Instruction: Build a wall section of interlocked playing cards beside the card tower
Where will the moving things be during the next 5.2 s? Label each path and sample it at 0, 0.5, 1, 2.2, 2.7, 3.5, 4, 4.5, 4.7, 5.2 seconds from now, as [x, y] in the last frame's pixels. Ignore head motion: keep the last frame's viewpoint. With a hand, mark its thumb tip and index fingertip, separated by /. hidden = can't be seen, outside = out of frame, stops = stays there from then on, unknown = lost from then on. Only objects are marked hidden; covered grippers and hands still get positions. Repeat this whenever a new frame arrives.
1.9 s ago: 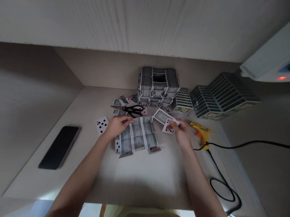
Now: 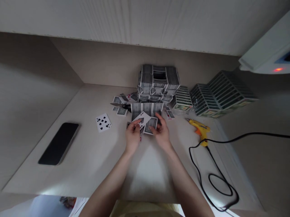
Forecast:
ace of spades card: [142, 120] [147, 113] [144, 116] [151, 117] stops
queen playing card: [151, 125] [149, 128] [151, 131] [149, 124] [143, 117] [154, 121] [155, 118] stops
left hand: [139, 124]/[141, 120] [143, 115]/[142, 114] [141, 113]/[141, 114] [148, 118]/[146, 120] [146, 116]/[144, 116] [145, 117]/[144, 114] [146, 115]/[144, 113] [146, 114]/[144, 117] stops
right hand: [151, 126]/[156, 114] [148, 128]/[158, 111] [151, 125]/[153, 113] [151, 122]/[150, 120] [152, 121]/[156, 116] [154, 120]/[153, 122] [155, 118]/[153, 119] [155, 118]/[153, 116] [154, 118]/[152, 118] [152, 119]/[151, 118]

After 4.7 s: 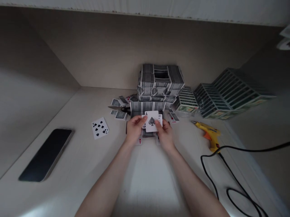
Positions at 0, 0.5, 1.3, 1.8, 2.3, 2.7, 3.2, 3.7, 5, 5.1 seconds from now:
queen playing card: [159, 119] [160, 121] [147, 121] [162, 121] stops
left hand: [148, 117]/[147, 119] [148, 118]/[148, 118] [146, 117]/[148, 119] [149, 121]/[152, 119] [150, 121]/[153, 120] [148, 119]/[150, 120] [150, 121]/[152, 119] [151, 121]/[154, 120] [152, 123]/[151, 120] [152, 122]/[151, 121]

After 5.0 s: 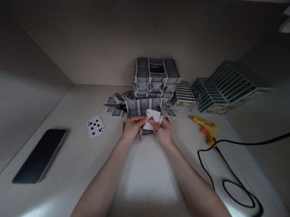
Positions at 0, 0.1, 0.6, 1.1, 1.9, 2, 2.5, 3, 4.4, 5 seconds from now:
ace of spades card: [152, 119] [152, 119] [151, 120] [150, 121] [150, 121] [151, 121] [149, 123] [149, 123] [147, 125] [146, 124]
queen playing card: [160, 120] [160, 119] [159, 120] [158, 122] [158, 122] [158, 122] [158, 121] [159, 121] [156, 124] [156, 123]
left hand: [149, 119]/[147, 117] [149, 119]/[147, 117] [149, 118]/[147, 117] [149, 118]/[146, 120] [148, 117]/[148, 123] [147, 116]/[147, 122] [146, 117]/[144, 125] [147, 117]/[146, 124] [143, 117]/[144, 121] [143, 116]/[141, 123]
right hand: [151, 121]/[151, 117] [151, 121]/[151, 117] [149, 121]/[151, 118] [147, 123]/[148, 118] [146, 123]/[148, 122] [148, 122]/[148, 121] [152, 119]/[149, 120] [152, 120]/[150, 120] [149, 121]/[148, 127] [148, 121]/[147, 128]

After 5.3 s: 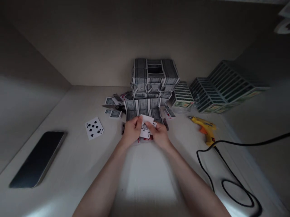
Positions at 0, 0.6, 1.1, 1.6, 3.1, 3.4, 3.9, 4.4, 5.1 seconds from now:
ace of spades card: [145, 127] [146, 127] [147, 126] [150, 122] [153, 121] [152, 122] [152, 122] [152, 123] [148, 127]
queen playing card: [154, 125] [155, 125] [155, 124] [159, 122] [162, 122] [161, 123] [161, 122] [161, 122] [157, 124]
left hand: [142, 118]/[141, 126] [143, 118]/[141, 127] [144, 117]/[142, 126] [145, 117]/[143, 126] [151, 120]/[146, 130] [149, 119]/[146, 128] [149, 119]/[147, 130] [149, 120]/[145, 130] [146, 119]/[143, 126]
right hand: [146, 123]/[147, 130] [147, 122]/[147, 130] [147, 122]/[148, 130] [153, 119]/[151, 127] [157, 117]/[154, 124] [155, 119]/[153, 125] [155, 118]/[152, 125] [155, 119]/[154, 126] [150, 122]/[152, 129]

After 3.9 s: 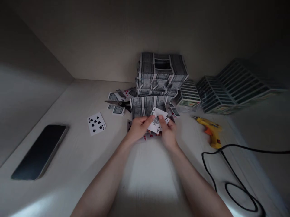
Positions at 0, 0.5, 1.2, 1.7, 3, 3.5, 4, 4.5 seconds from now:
ace of spades card: [157, 121] [156, 121] [152, 125] [153, 124] [148, 118] [149, 118] stops
queen playing card: [166, 121] [165, 121] [162, 123] [163, 122] [157, 116] [158, 117] stops
left hand: [154, 118]/[151, 129] [154, 119]/[149, 128] [150, 117]/[147, 124] [151, 116]/[147, 124] [143, 112]/[144, 117] [143, 112]/[144, 118] [145, 113]/[144, 121] [148, 117]/[149, 119]
right hand: [161, 117]/[156, 124] [159, 118]/[158, 125] [155, 120]/[156, 128] [156, 119]/[158, 128] [158, 118]/[157, 119] [158, 117]/[156, 120] stops

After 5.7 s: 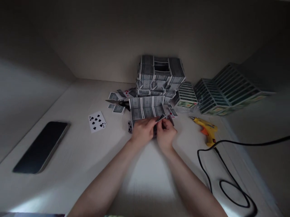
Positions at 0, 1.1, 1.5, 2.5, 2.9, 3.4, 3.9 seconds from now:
ace of spades card: [156, 121] [158, 118] [157, 118] [145, 111] [145, 112] [156, 119] [159, 120]
queen playing card: [161, 119] [161, 119] [160, 119] [152, 110] [152, 112] [160, 118] [169, 122]
left hand: [153, 123]/[158, 121] [151, 125]/[161, 118] [150, 124]/[161, 117] [144, 112]/[146, 113] [142, 112]/[144, 113] [152, 123]/[160, 116] [159, 129]/[169, 122]
right hand: [160, 120]/[158, 120] [161, 119]/[161, 114] [163, 119]/[160, 113] [159, 116]/[159, 111] [159, 116]/[160, 111] [156, 119]/[155, 118] [163, 117]/[159, 113]

